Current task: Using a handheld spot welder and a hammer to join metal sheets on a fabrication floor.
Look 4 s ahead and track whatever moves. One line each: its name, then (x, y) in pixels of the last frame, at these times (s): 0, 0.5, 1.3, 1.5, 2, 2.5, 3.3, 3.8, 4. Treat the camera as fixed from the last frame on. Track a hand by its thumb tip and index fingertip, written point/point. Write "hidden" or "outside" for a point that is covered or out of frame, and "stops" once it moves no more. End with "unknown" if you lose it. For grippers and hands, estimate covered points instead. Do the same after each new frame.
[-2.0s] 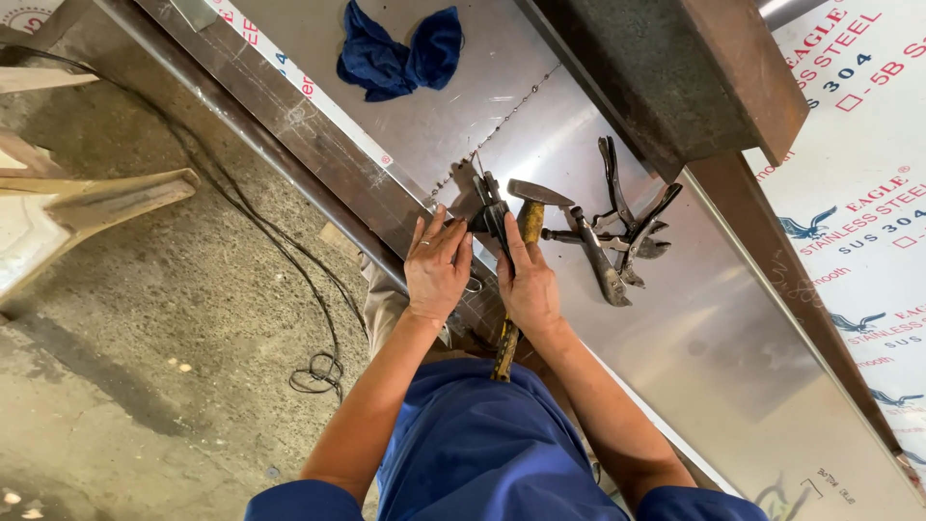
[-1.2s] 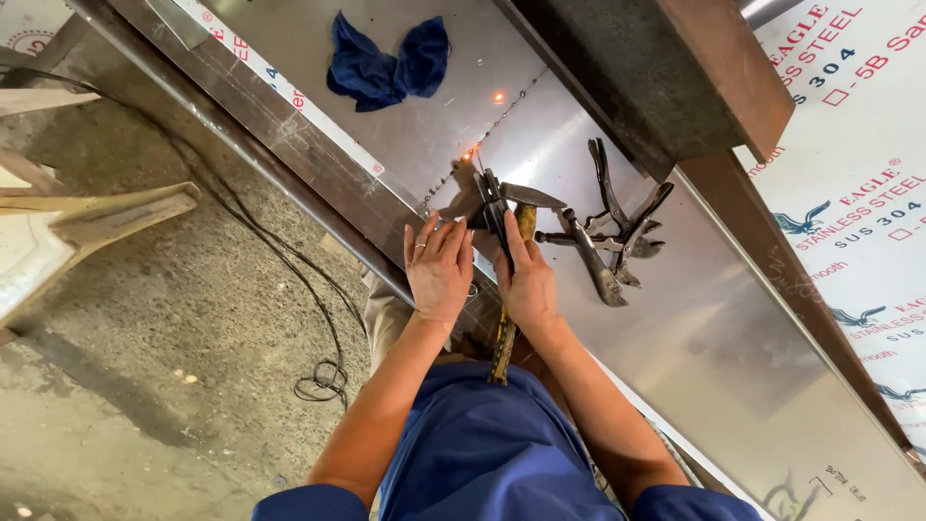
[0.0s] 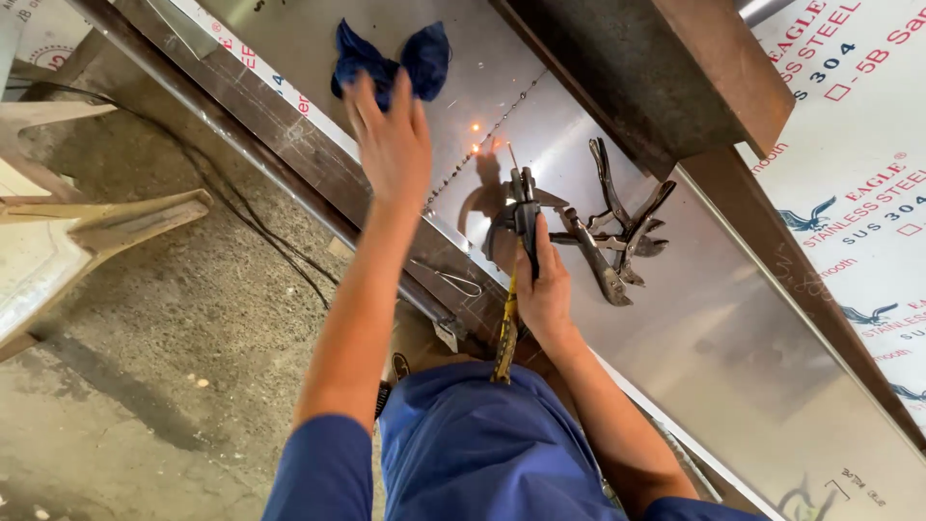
black welding electrode holder: (527, 220) (540, 213) (567, 265) (594, 319) (590, 370) (587, 388) (561, 373) (538, 337) (534, 281)
dark blue cloth: (388, 67) (464, 154) (458, 135) (470, 153) (470, 169) (447, 138) (467, 169) (472, 146) (463, 75)
left hand: (417, 101)/(402, 71) (453, 169)/(447, 164) (466, 169)/(474, 141) (467, 179)/(480, 160) (451, 179)/(482, 160) (436, 150)/(456, 140) (447, 163)/(465, 157) (463, 141)/(482, 138) (465, 96)/(481, 84)
right hand: (520, 253)/(542, 216) (530, 243)/(558, 209) (548, 293)/(583, 264) (566, 338)/(608, 320) (559, 379)/(605, 376) (552, 394)/(595, 399) (520, 373)/(564, 388) (503, 347)/(552, 352) (497, 299)/(552, 296)

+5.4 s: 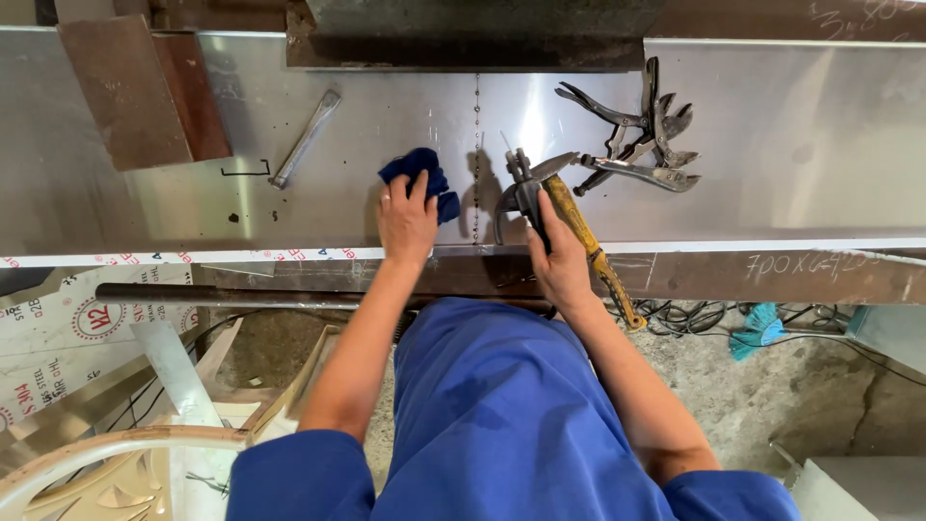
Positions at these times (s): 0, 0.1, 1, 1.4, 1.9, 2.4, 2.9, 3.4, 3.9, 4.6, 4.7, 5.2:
black welding electrode holder: (528, 195) (516, 195) (500, 205) (498, 201) stops
left hand: (436, 200)/(425, 174) (453, 206)/(441, 186) (480, 237)/(475, 237) stops
right hand: (531, 231)/(546, 188) (522, 235)/(533, 191) (512, 243)/(513, 199) stops

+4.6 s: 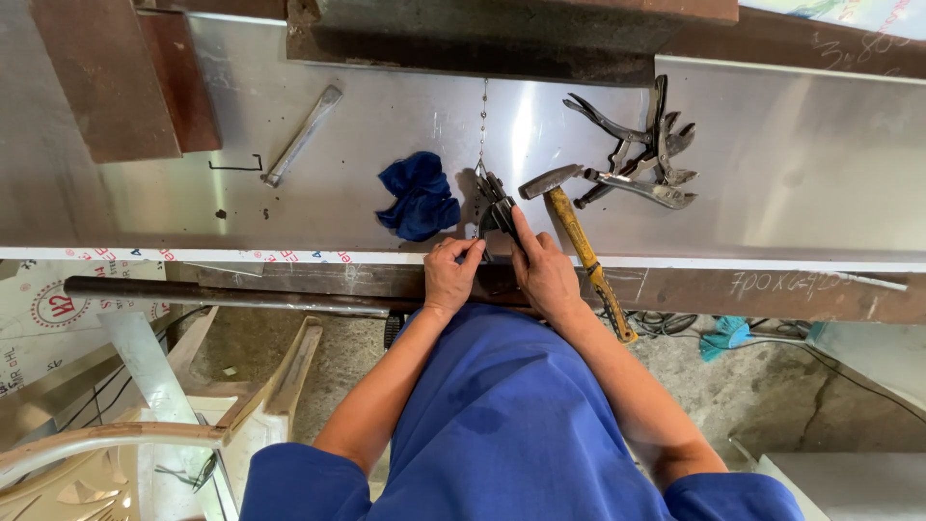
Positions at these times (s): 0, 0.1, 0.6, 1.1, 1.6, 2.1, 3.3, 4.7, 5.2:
black welding electrode holder: (503, 211) (503, 216) (503, 209) (502, 215) (501, 214) (502, 208) (502, 199) (499, 190) (499, 187)
left hand: (481, 245)/(478, 245) (482, 246)/(478, 245) (481, 246)/(478, 246) (482, 245)/(478, 245) (481, 244)/(477, 243) (481, 240)/(477, 237) (481, 239)/(476, 233) (476, 236)/(474, 221) (477, 234)/(473, 220)
right hand: (513, 252)/(517, 209) (514, 253)/(517, 210) (513, 253)/(517, 210) (514, 252)/(517, 210) (514, 251)/(518, 208) (514, 248)/(518, 205) (510, 239)/(518, 196) (505, 228)/(514, 187) (504, 225)/(514, 184)

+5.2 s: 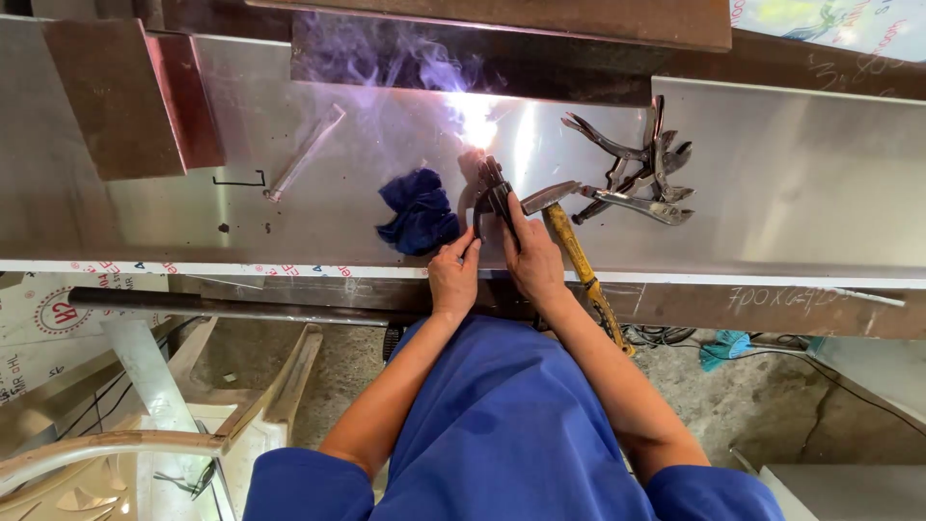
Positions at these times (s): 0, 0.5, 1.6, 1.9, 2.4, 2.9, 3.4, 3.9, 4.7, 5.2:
black welding electrode holder: (499, 197) (501, 191) (536, 197) (566, 201) (584, 211) (615, 254) (614, 304) (611, 367) (616, 441) (571, 373)
dark blue cloth: (418, 211) (418, 211) (421, 207) (471, 131) (488, 134) (495, 130) (497, 140) (500, 180) (489, 141) (500, 203)
left hand: (477, 243)/(474, 229) (476, 237)/(472, 225) (440, 244)/(435, 210) (484, 167)/(488, 125) (491, 163)/(497, 123) (498, 158)/(506, 119) (499, 164)/(509, 128) (494, 200)/(513, 170) (486, 158)/(506, 130) (481, 215)/(507, 208)
right hand: (504, 234)/(513, 194) (504, 230)/(516, 191) (529, 228)/(549, 191) (558, 231)/(585, 195) (571, 242)/(603, 209) (594, 280)/(632, 256) (593, 323)/(631, 303) (589, 382)/(625, 369) (585, 446)/(625, 447) (548, 392)/(586, 379)

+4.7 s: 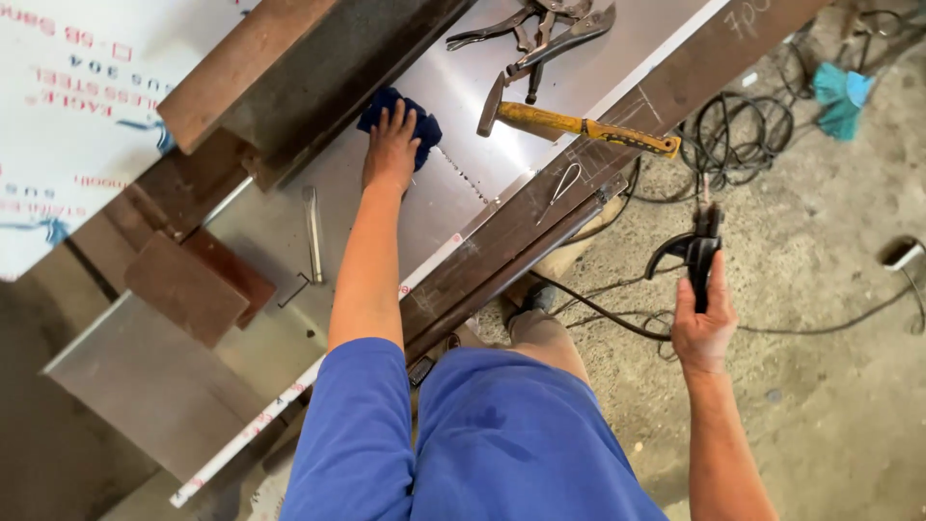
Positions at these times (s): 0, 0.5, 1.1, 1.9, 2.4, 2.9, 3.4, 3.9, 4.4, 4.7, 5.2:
black welding electrode holder: (703, 253) (588, 226) (711, 167) (616, 25) (627, 55) (623, 47) (623, 47) (623, 47) (623, 47) (623, 47) hidden
dark blue cloth: (401, 126) (445, 159) (418, 181) (411, 170) (353, 151) (346, 168) (340, 168) (340, 154) (335, 164) stops
yellow-handled hammer: (567, 123) (567, 123) (567, 123) (567, 123) (567, 123) (497, 120) (425, 167) (403, 179) (378, 150) (382, 158) (389, 169)
left hand: (415, 139)/(411, 108) (448, 180)/(461, 158) (426, 209)/(436, 183) (426, 197)/(436, 172) (380, 168)/(373, 141) (371, 184)/(364, 158) (371, 188)/(362, 162) (367, 174)/(359, 146) (358, 187)/(356, 161) stops
right hand: (684, 282)/(720, 252) (592, 260)/(611, 222) (684, 188)/(712, 169) (617, 72)/(630, 39) (632, 97)/(648, 67) (525, 157)/(535, 141) (445, 192)/(461, 191) (422, 196)/(440, 202) (382, 161)/(392, 172) (379, 170)/(389, 182) (389, 172)/(388, 194)

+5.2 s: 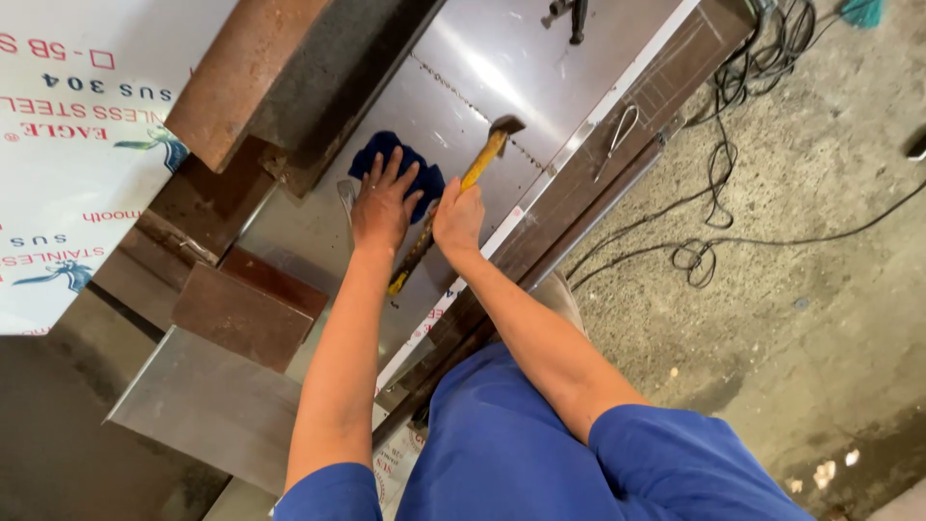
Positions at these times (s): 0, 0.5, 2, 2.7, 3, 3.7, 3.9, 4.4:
black welding electrode holder: hidden hidden (683, 0) (610, 72) (571, 155) (480, 178) (475, 180) (472, 181)
dark blue cloth: (396, 174) (400, 178) (444, 176) (377, 181) (391, 214) (367, 203) stops
yellow-handled hammer: (464, 185) (477, 207) (539, 183) stops
left hand: (420, 197)/(417, 167) (420, 199)/(417, 168) (467, 200)/(463, 175) (407, 188)/(391, 168) (421, 219)/(406, 200) (465, 216)/(475, 214) stops
right hand: (453, 177)/(452, 199) (465, 195)/(463, 213) (692, 37)/(712, 10) (607, 111)/(617, 61) (595, 180)/(594, 145) (500, 197)/(498, 175) stops

